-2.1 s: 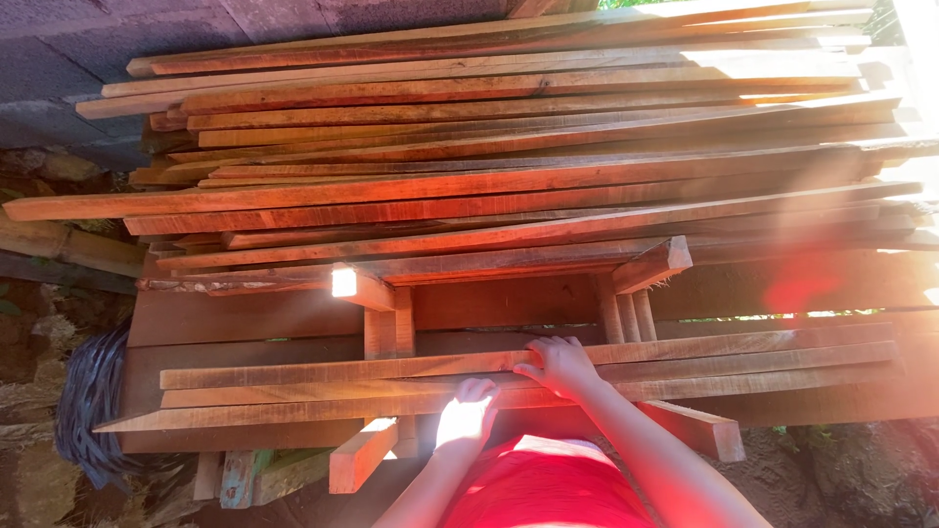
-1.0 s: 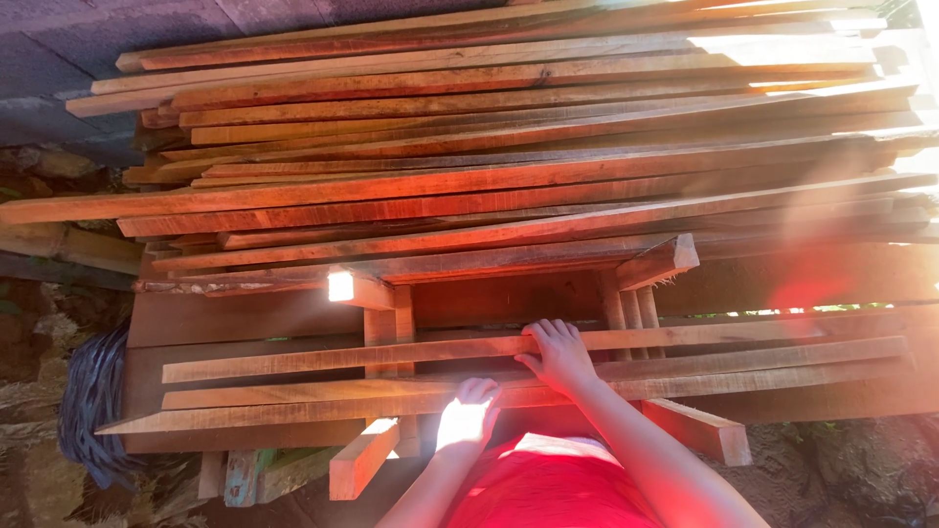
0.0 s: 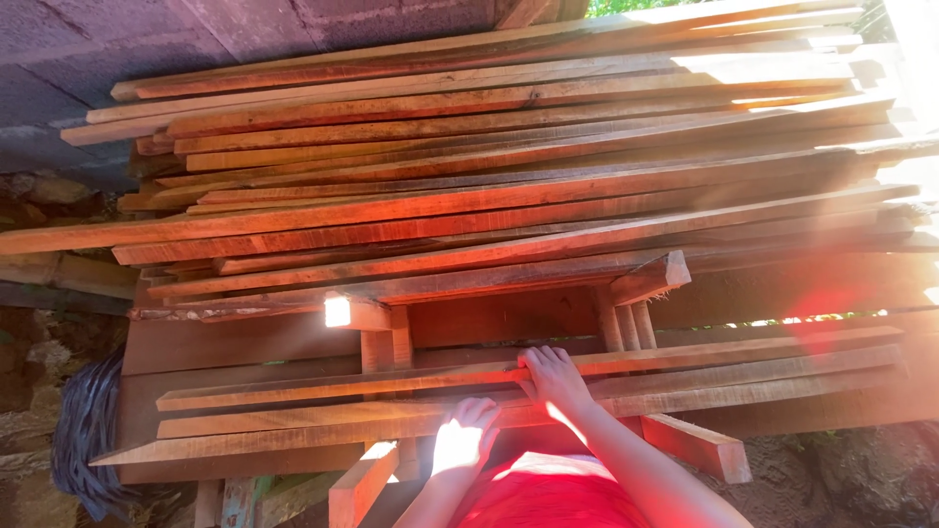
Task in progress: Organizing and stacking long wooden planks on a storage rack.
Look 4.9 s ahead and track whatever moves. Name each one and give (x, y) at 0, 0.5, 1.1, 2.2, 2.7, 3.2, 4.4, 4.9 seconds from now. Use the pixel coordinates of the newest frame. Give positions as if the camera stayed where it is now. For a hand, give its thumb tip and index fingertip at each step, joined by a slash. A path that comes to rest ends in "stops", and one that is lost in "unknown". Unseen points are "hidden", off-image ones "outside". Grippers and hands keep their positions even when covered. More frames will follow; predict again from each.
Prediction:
wooden plank with chipped whitish end: (531, 170) (531, 170) (531, 170) (516, 177) (504, 243) (525, 345) (514, 347) (515, 352)
left hand: (494, 433)/(497, 412) (504, 394)/(490, 369) (476, 184)/(455, 163) (467, 225)/(447, 170) (481, 271)/(430, 266) (485, 358)/(453, 344) (491, 427)/(488, 385) (491, 429)/(489, 386)
right hand: (520, 381)/(525, 362) (513, 380)/(523, 372) (529, 190)/(553, 168) (533, 207)/(556, 162) (555, 271)/(595, 245) (538, 360)/(545, 336) (522, 354)/(529, 332) (520, 361)/(534, 342)

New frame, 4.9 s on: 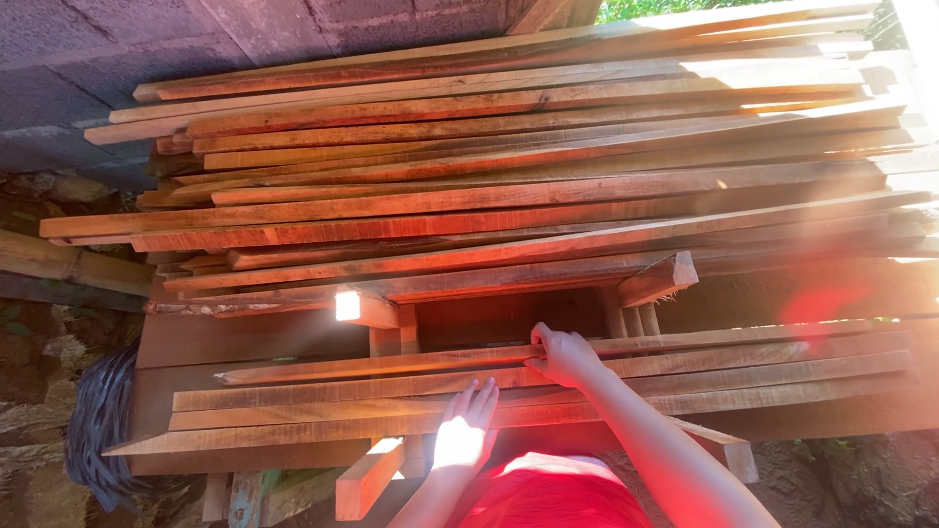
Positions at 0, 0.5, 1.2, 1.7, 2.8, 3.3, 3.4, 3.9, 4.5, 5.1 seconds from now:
long wooden plank with pointed tip: (521, 417) (521, 417) (521, 417) (521, 417) (521, 417) (520, 420) (519, 420) (511, 419) (508, 416) (516, 380)
left hand: (496, 430)/(495, 387) (495, 429)/(494, 387) (496, 431)/(494, 388) (495, 431)/(494, 387) (495, 431)/(495, 404) (476, 417)/(485, 387) (475, 416)/(485, 387) (475, 422)/(487, 388) (478, 430)/(486, 402) (474, 396)/(477, 371)
right hand: (526, 363)/(540, 343) (519, 361)/(535, 346) (512, 375)/(537, 349) (512, 374)/(538, 353) (515, 366)/(525, 342) (542, 436)/(533, 402) (552, 424)/(533, 393) (553, 423)/(534, 392) (554, 427)/(533, 400) (540, 395)/(530, 366)

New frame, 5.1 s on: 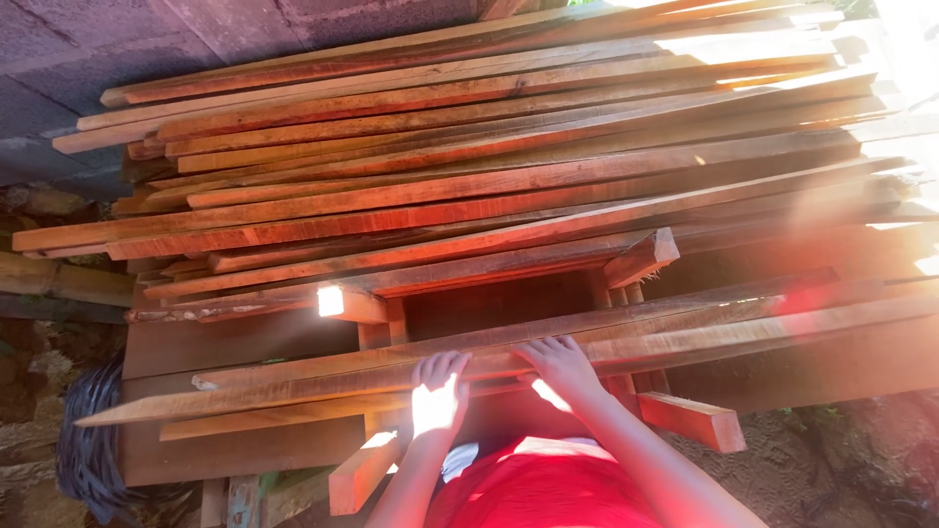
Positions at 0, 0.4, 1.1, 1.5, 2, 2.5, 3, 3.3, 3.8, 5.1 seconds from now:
long wooden plank with pointed tip: (506, 362) (510, 313) (500, 315) stops
long wooden plank: (521, 345) (521, 345) (520, 371) (522, 371) (524, 379) (526, 356) (521, 350) stops
wooden plank with chipped whitish end: (496, 336) (493, 341) (495, 356) (497, 356) (499, 363) (500, 339) stops
shorter wooden plank with notched end: (511, 166) (511, 166) (511, 166) (511, 166) (511, 166) (511, 166) (511, 166) (511, 166) (511, 166) (469, 156)
left hand: (465, 381)/(467, 355) (513, 384)/(481, 330) (491, 408)/(486, 347) (490, 408)/(486, 348) (492, 412)/(487, 354) (490, 392)/(483, 342) (493, 249)/(479, 228) (451, 163)/(429, 138) (452, 183)/(437, 163) (452, 175)/(437, 145)
right hand: (531, 376)/(519, 348) (515, 326)/(509, 302) (528, 367)/(530, 338) (533, 371)/(553, 330) (532, 380)/(541, 333) (532, 388)/(524, 334) (513, 249)/(525, 220) (523, 151)/(540, 121) (514, 176)/(526, 142) (561, 166)/(566, 133)

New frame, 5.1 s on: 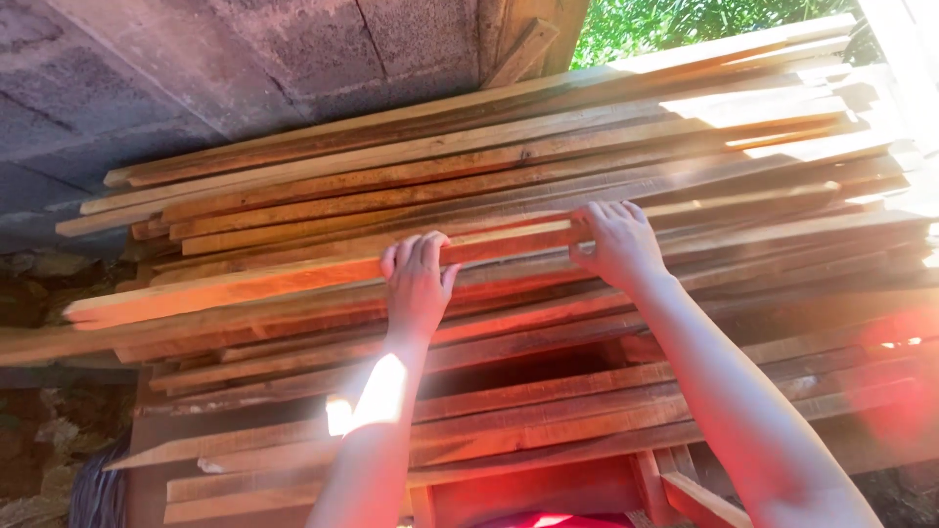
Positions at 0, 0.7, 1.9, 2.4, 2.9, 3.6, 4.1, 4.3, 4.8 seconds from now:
shorter wooden plank with notched end: (477, 245) (567, 522) (541, 478) (537, 488) (521, 493) (529, 486) stops
left hand: (460, 269)/(444, 242) outside/(481, 525) (481, 499)/(473, 473) (482, 506)/(473, 484) (472, 504)/(466, 488) (484, 501)/(468, 484) stops
right hand: (572, 253)/(576, 221) outside/(604, 496) (577, 493)/(577, 467) (586, 500)/(585, 472) (590, 499)/(590, 473) (581, 498)/(595, 478) (581, 498)/(589, 472) (582, 501)/(589, 473) (584, 493)/(592, 469)

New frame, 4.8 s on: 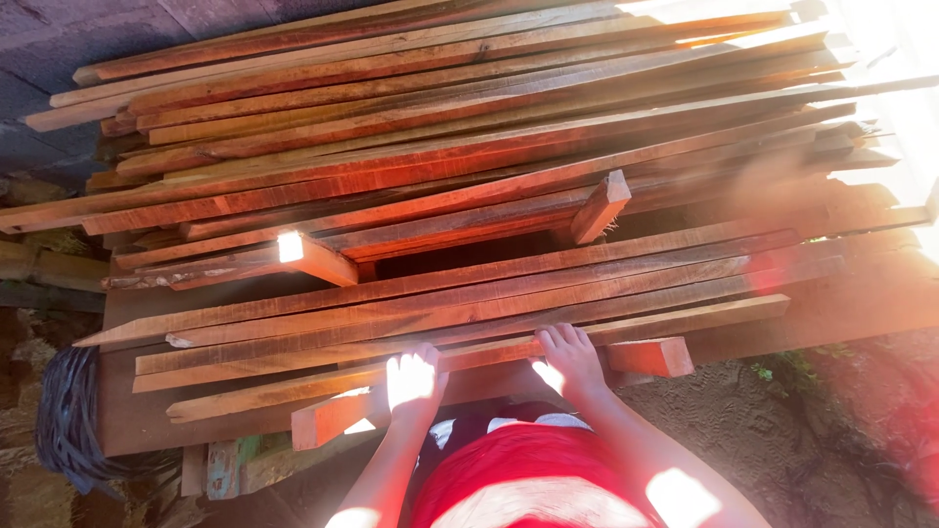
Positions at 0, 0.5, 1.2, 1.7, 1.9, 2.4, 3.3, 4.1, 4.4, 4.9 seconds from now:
left hand: (443, 373)/(434, 358) (438, 368)/(436, 355) (453, 373)/(444, 363) (469, 373)/(444, 333) (474, 376)/(444, 333) (452, 376)/(452, 347) (451, 385)/(452, 368) (457, 387)/(452, 366) (457, 379)/(432, 331) (461, 373)/(438, 334)
right hand: (533, 359)/(541, 336) (533, 361)/(534, 344) (530, 359)/(535, 352) (521, 349)/(536, 315) (513, 353)/(535, 316) (513, 352)/(526, 315) (514, 352)/(525, 336) (506, 350)/(511, 319) stops

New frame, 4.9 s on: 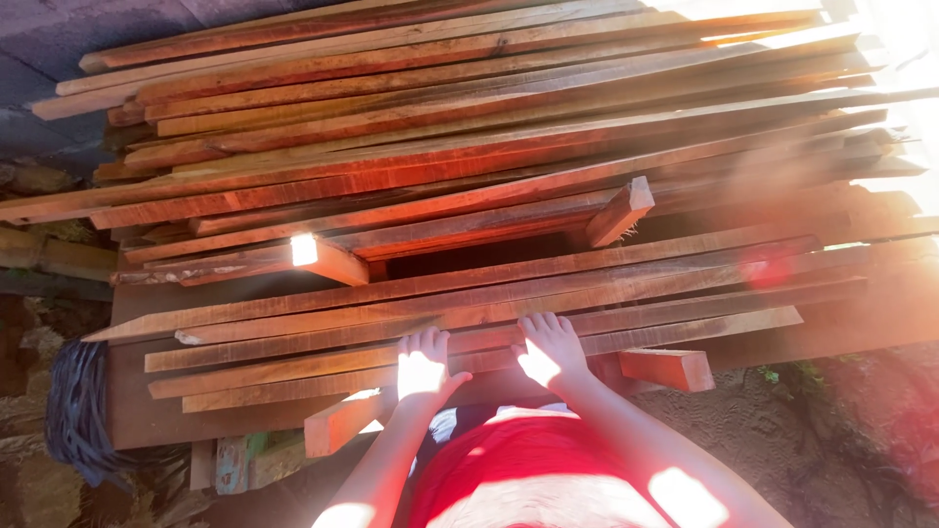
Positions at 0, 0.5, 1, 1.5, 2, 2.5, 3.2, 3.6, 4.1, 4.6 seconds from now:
left hand: (468, 376)/(445, 337) (464, 378)/(449, 343) (455, 356)/(445, 338) (468, 377)/(449, 340) (447, 334)/(438, 309) (450, 342)/(439, 319) (461, 358)/(439, 319) (463, 356)/(440, 322) (463, 357)/(440, 309) (462, 358)/(439, 313)
right hand: (517, 349)/(524, 325) (518, 352)/(521, 336) (514, 348)/(520, 332) (512, 352)/(519, 331) (526, 318)/(534, 294) (520, 326)/(537, 302) (522, 329)/(528, 303) (520, 334)/(537, 325) (521, 324)/(533, 301) (520, 323)/(533, 298)

